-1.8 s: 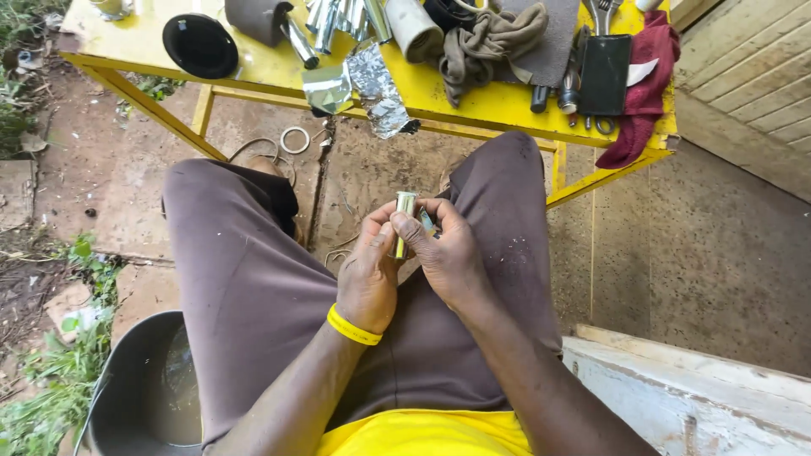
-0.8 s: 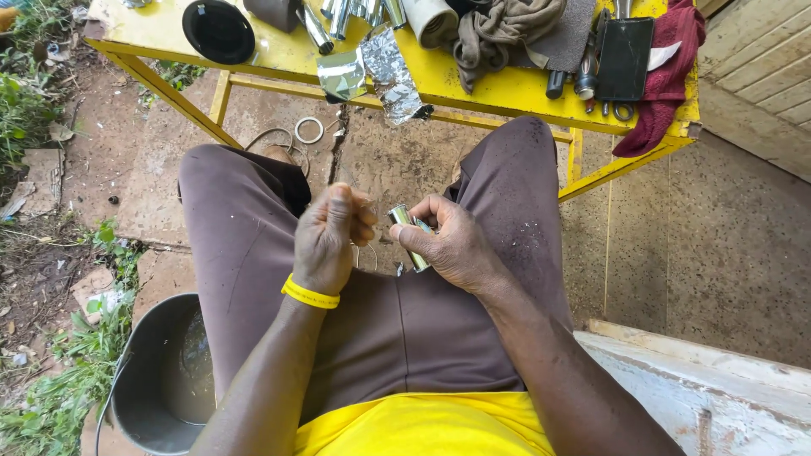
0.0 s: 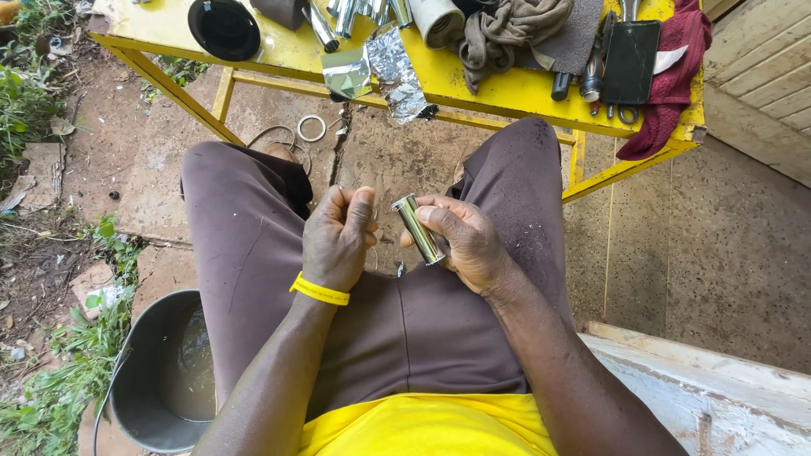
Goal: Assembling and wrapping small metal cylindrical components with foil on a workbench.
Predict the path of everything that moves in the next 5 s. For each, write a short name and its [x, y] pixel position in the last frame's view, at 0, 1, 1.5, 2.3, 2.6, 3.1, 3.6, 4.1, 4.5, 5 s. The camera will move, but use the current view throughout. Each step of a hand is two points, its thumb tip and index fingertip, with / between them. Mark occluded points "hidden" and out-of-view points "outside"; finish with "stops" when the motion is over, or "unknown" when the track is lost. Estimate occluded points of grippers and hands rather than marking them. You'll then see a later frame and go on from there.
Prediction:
foil-wrapped metal cylinder: [417, 229] [417, 225] [425, 226] [426, 226] [436, 219] [426, 230] [421, 229] stops
small blue cutter blade: hidden hidden [449, 235] hidden hidden [443, 212] [447, 211] [450, 210] [446, 211] [441, 212]
left hand: [366, 191]/[373, 208] [386, 201]/[386, 173] [376, 196]/[382, 207] [390, 201]/[393, 196] [382, 193]/[396, 199] [393, 202]/[397, 203] [389, 209]/[397, 183] [387, 203]/[396, 198] [398, 208]/[399, 189] [386, 200]/[388, 201]
right hand: [419, 212]/[402, 207] [416, 207]/[398, 198] [428, 208]/[405, 202] [421, 206]/[404, 202] [435, 198]/[407, 198] [412, 214]/[404, 220] [414, 198]/[408, 228] [417, 207]/[422, 219] [428, 190]/[421, 213] [417, 199]/[418, 218]

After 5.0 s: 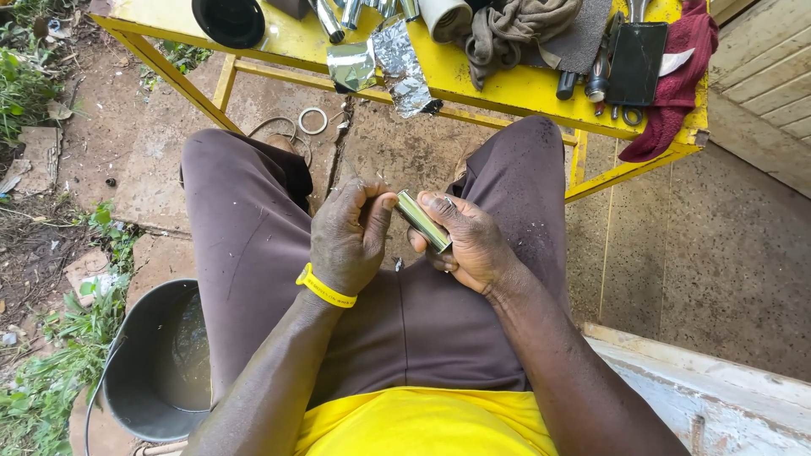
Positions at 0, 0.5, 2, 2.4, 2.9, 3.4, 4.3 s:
foil-wrapped metal cylinder: [423, 222] [413, 229] [497, 248] stops
small blue cutter blade: [443, 209] [439, 210] [547, 252] [532, 249] [530, 249] [527, 248] [518, 245]
left hand: [388, 195]/[391, 196] [374, 187]/[376, 201] [497, 249]/[494, 270] [505, 240]/[498, 264] stops
right hand: [420, 195]/[420, 215] [411, 204]/[407, 215] [538, 266]/[542, 235] [527, 256]/[535, 244] [528, 255]/[536, 248] [532, 261]/[540, 242] [523, 250]/[526, 248]

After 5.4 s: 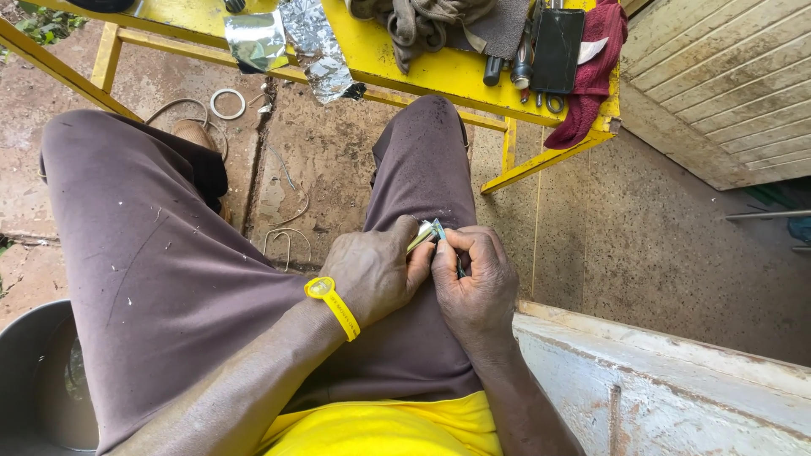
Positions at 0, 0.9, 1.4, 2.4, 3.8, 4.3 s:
left hand: [432, 242]/[409, 241] [427, 236]/[414, 242] [417, 258]/[406, 237] [425, 248]/[409, 234] [419, 246]/[412, 221] [420, 239]/[406, 228]

